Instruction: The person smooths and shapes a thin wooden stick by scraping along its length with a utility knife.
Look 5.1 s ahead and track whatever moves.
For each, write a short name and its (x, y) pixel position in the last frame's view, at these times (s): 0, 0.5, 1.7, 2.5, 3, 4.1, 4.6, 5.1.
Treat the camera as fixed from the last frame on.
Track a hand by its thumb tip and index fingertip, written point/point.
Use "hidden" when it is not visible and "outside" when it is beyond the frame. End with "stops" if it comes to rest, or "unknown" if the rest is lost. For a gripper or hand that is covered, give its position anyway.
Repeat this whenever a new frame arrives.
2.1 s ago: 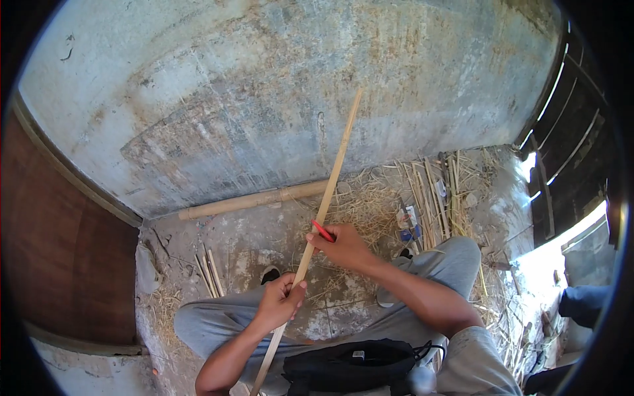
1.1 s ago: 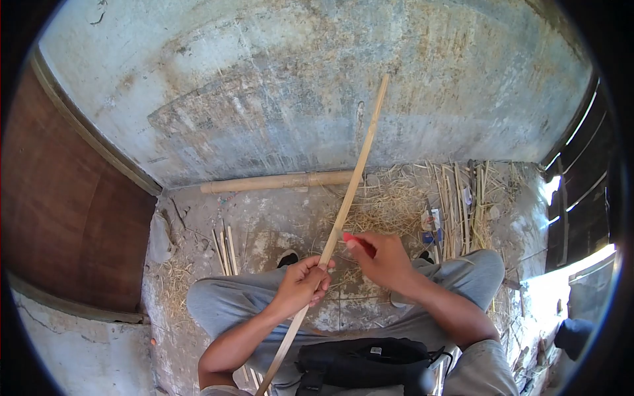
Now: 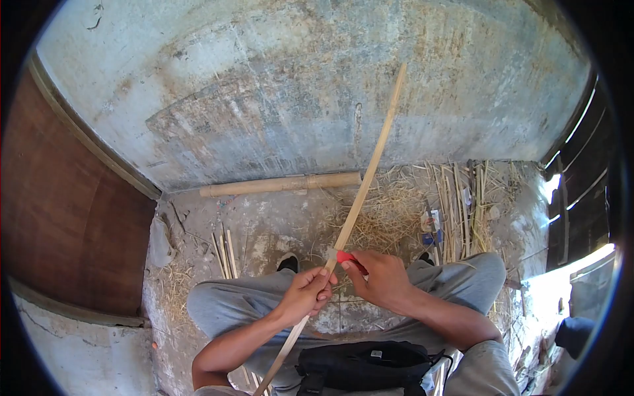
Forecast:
long thin bamboo strip: (353, 216) (350, 210) (375, 233) (352, 208) (346, 204) (345, 205) (345, 206) (349, 214)
red utility knife: (350, 259) (351, 260) (420, 189) (353, 252) (347, 251) (353, 232) (361, 214) (378, 191)
left hand: (328, 272)/(335, 283) (322, 269)/(327, 284) (332, 288)/(333, 303) (325, 272)/(328, 287) (321, 271)/(323, 284) (321, 271)/(322, 285) (322, 272)/(322, 285) (325, 280)/(325, 295)
right hand: (350, 267)/(353, 258) (349, 268)/(356, 259) (408, 195)/(412, 191) (350, 261)/(357, 253) (344, 259)/(354, 246) (351, 239)/(359, 228) (358, 220)/(365, 215) (379, 193)/(382, 189)

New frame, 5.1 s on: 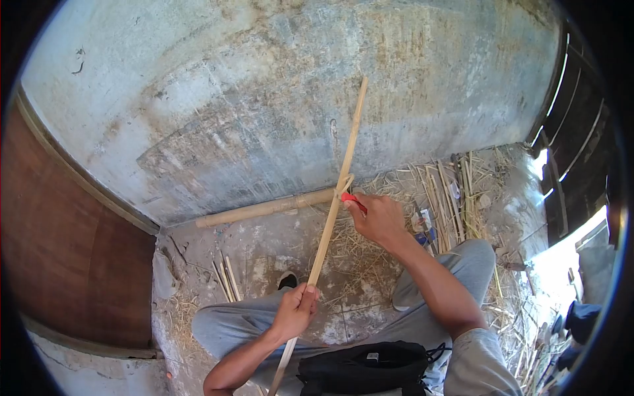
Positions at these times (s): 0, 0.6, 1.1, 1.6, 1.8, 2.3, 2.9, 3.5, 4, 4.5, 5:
long thin bamboo strip: (329, 226) (328, 238) (321, 251) (333, 266) (320, 268) (311, 257) (341, 204) (347, 217) (340, 233) (335, 238) (330, 241)
red utility knife: (353, 200) (365, 191) (358, 198) (393, 173) (392, 175) (378, 194) (381, 185) (374, 197) (371, 204) (363, 207) (356, 213)
left hand: (314, 289)/(317, 303) (291, 327)/(293, 340) (287, 347)/(293, 357) (281, 372)/(284, 382) (271, 385)/(275, 395) (273, 370)/(280, 378) (306, 286)/(313, 304) (327, 267)/(322, 275) (321, 264)/(322, 268) (323, 255)/(324, 247) (317, 250)/(318, 252)
right hand: (353, 202)/(356, 197) (362, 195)/(367, 194) (356, 200)/(363, 199) (386, 176)/(389, 184) (392, 174)/(396, 186) (361, 202)/(365, 208) (365, 170)/(354, 185) (356, 196)/(358, 203) (352, 204)/(356, 212) (347, 207)/(350, 214) (340, 214)/(343, 220)

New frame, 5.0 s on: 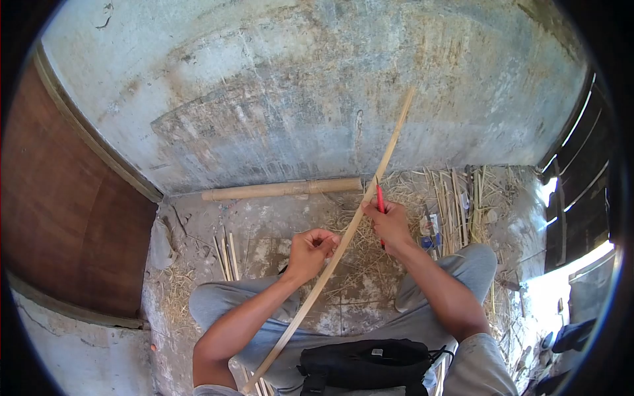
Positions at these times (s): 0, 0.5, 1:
left hand: (336, 237)/(337, 240) (326, 233)/(326, 238) (323, 228)/(331, 233)

